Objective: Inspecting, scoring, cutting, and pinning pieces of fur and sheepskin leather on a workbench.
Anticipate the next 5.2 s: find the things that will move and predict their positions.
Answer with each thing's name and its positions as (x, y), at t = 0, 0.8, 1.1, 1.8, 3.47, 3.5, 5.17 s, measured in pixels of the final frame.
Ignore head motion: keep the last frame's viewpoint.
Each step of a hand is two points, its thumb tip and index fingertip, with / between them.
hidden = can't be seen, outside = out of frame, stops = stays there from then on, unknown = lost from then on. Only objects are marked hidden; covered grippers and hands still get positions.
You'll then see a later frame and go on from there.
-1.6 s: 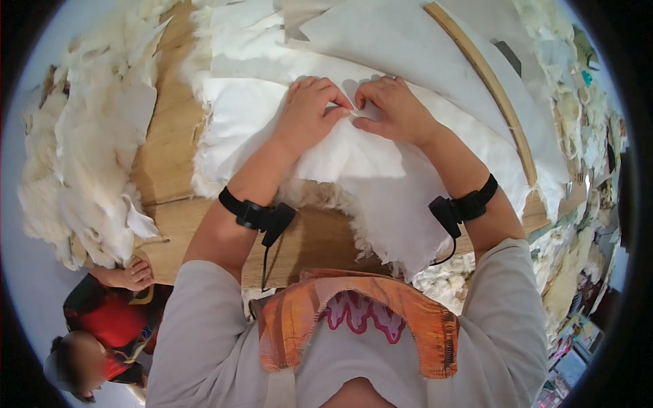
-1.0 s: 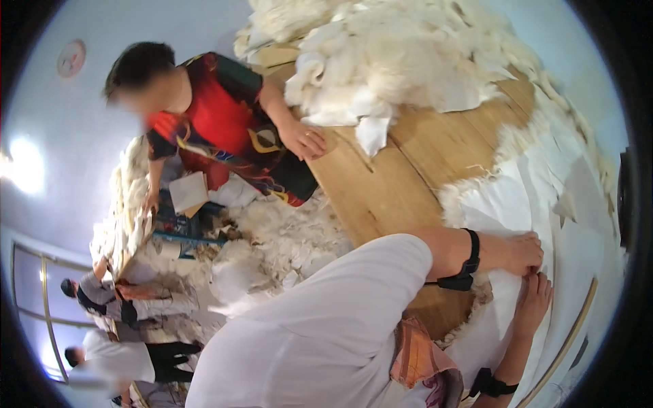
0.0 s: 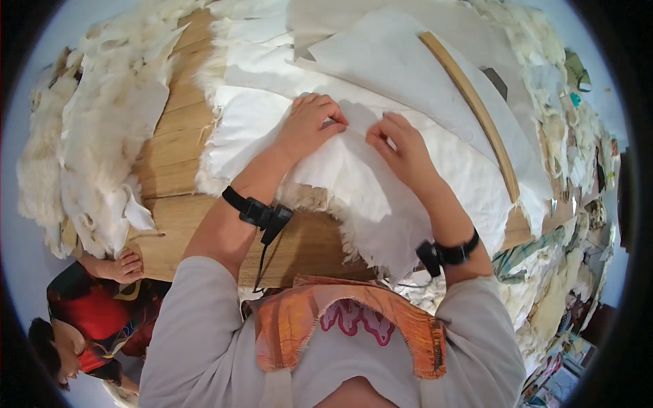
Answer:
white fur-edged pelt: (332, 168) (332, 163) (331, 163) (334, 151) (331, 160) (330, 160) (348, 179)
needle with white thread: (369, 138) (324, 274) (323, 206) (336, 261) (357, 149) (366, 127) (433, 246)
left hand: (342, 128)/(340, 125) (341, 129)/(345, 118) (354, 142)/(361, 133) (353, 123)/(349, 122) (353, 124)/(352, 120) (355, 128)/(354, 124) (386, 174)/(394, 176)
right hand: (370, 141)/(370, 141) (339, 340)/(310, 340) (350, 230)/(339, 211) (374, 271)/(361, 263) (367, 149)/(361, 164) (370, 138)/(365, 153) (438, 239)/(435, 251)

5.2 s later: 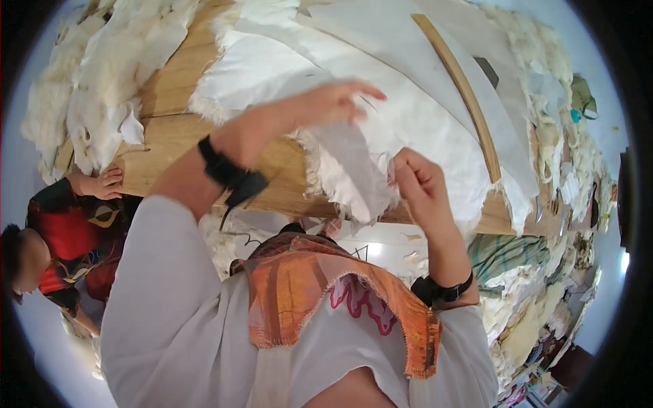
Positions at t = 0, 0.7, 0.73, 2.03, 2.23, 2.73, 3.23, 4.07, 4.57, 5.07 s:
white fur-edged pelt: (326, 128) (312, 107) (312, 107) (284, 106) (287, 105) (275, 100) (271, 102) (268, 97) (271, 100) (280, 98)
needle with white thread: (391, 173) hidden hidden hidden hidden hidden (255, 39) (245, 34) (224, 21) (339, 35)
left hand: (356, 113)/(364, 116) (126, 138)/(134, 133) (136, 121)/(143, 115) (236, 46)/(233, 40) (240, 46)/(236, 40) (241, 43)/(250, 32) (242, 44)/(246, 37) stops
right hand: (395, 165)/(393, 181) (586, 184)/(588, 182) (581, 165)/(584, 161) (311, 75)/(315, 63) (313, 76)/(316, 64) (260, 45)/(261, 32) (252, 45)/(256, 36) (251, 39)/(251, 28) (236, 17)/(233, 8) outside

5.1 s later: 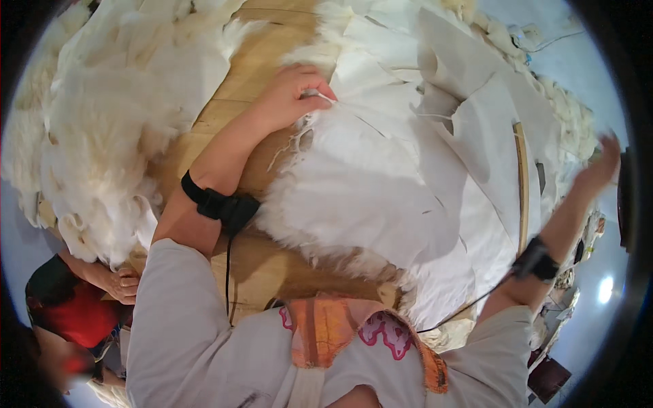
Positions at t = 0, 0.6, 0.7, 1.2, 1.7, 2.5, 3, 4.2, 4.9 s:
needle with white thread: (434, 116) (405, 71) (409, 71) (454, 72) (358, 93) (331, 100) (332, 96) hidden (342, 101)
right hand: (578, 122)/(577, 107) (431, 64)/(431, 64) (442, 64)/(442, 65) (487, 68)/(485, 68) (372, 92)/(369, 85) (336, 117)/(334, 104) (334, 100)/(336, 87) (399, 130)/(396, 120) (361, 98)/(359, 95)

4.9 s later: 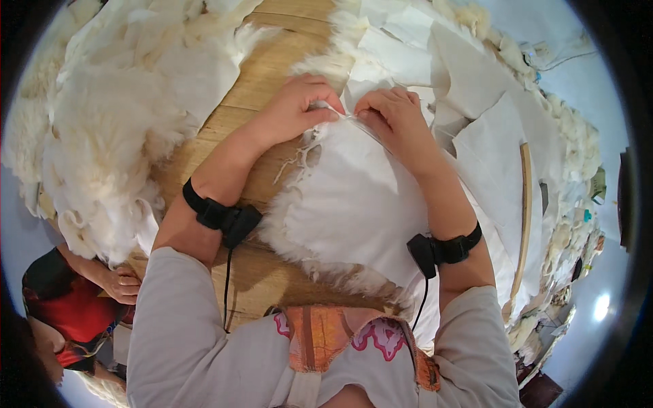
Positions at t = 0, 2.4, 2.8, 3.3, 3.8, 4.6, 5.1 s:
white fur-edged pelt: (362, 216) (386, 227) (411, 262) stops
left hand: (336, 119)/(336, 113) (321, 106)/(327, 109) (354, 165)/(383, 136) (441, 289)/(470, 269) (437, 288)/(463, 268) (464, 321)/(473, 303) (488, 292)/(514, 270)
right hand: (371, 113)/(369, 111) outside outside (489, 393)/(490, 390) (496, 361)/(498, 359) (557, 270)/(556, 269) (530, 278)/(534, 272)

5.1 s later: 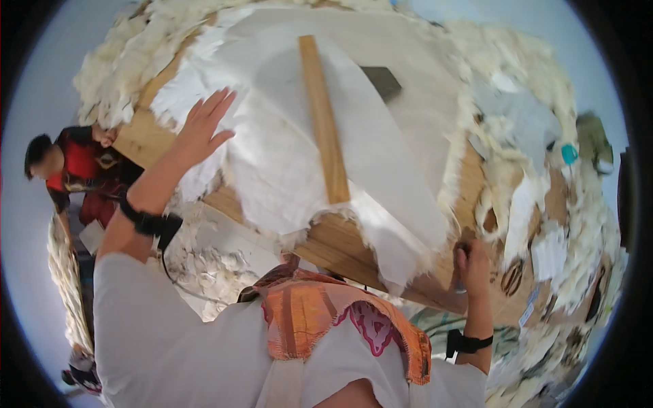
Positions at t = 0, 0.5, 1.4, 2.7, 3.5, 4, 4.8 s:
long wooden ruler: (323, 117) (323, 107) (368, 27) (220, 111) (221, 119) (221, 119) (212, 107)
wide-bladed metal fur knife: (462, 255) (324, 143) (358, 181) (217, 122) (181, 175) (193, 177) (200, 120)
large gray-white paper pattern: (352, 112) (367, 91) (300, 139) (295, 131) (295, 115) stops
left hand: (228, 132)/(231, 95) (266, 54)/(262, 38) (182, 111)/(184, 106) (184, 139)/(184, 141) (203, 192)/(205, 195) (180, 194)/(186, 196) (179, 113)/(175, 98)
right hand: (462, 249)/(471, 241) (340, 157)/(349, 135) (389, 187)/(403, 148) (248, 132)/(245, 114) (192, 177)/(196, 180) (203, 180)/(210, 188) (230, 127)/(225, 110)

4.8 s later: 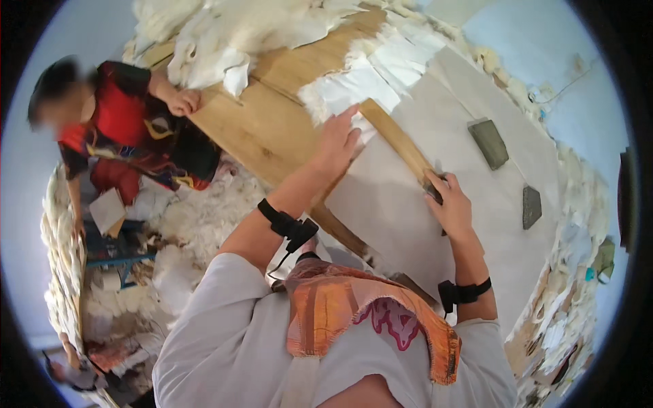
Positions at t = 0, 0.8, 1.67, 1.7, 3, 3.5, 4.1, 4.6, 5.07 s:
long wooden ruler: (410, 155) (412, 141) (414, 148) (414, 148) (415, 150) (418, 116) (368, 100) (363, 105) (355, 88)
wide-bladed metal fur knife: (435, 191) (431, 162) (429, 163) (428, 163) (436, 169) (421, 132) (370, 89) (368, 89) (382, 97)
left hand: (356, 133)/(355, 109) (332, 105)/(339, 87) (330, 104)/(337, 72) (330, 104)/(336, 72) (336, 110)/(343, 75) (337, 112)/(351, 79) (336, 117)/(353, 92) (338, 115)/(352, 90) (321, 112)/(331, 100)
right hand: (430, 195)/(430, 172) (429, 169)/(425, 144) (425, 171)/(422, 147) (425, 171)/(422, 147) (430, 177)/(427, 152) (409, 132)/(422, 111) (360, 87)/(380, 75) (360, 84)/(378, 74) (392, 85)/(378, 79)

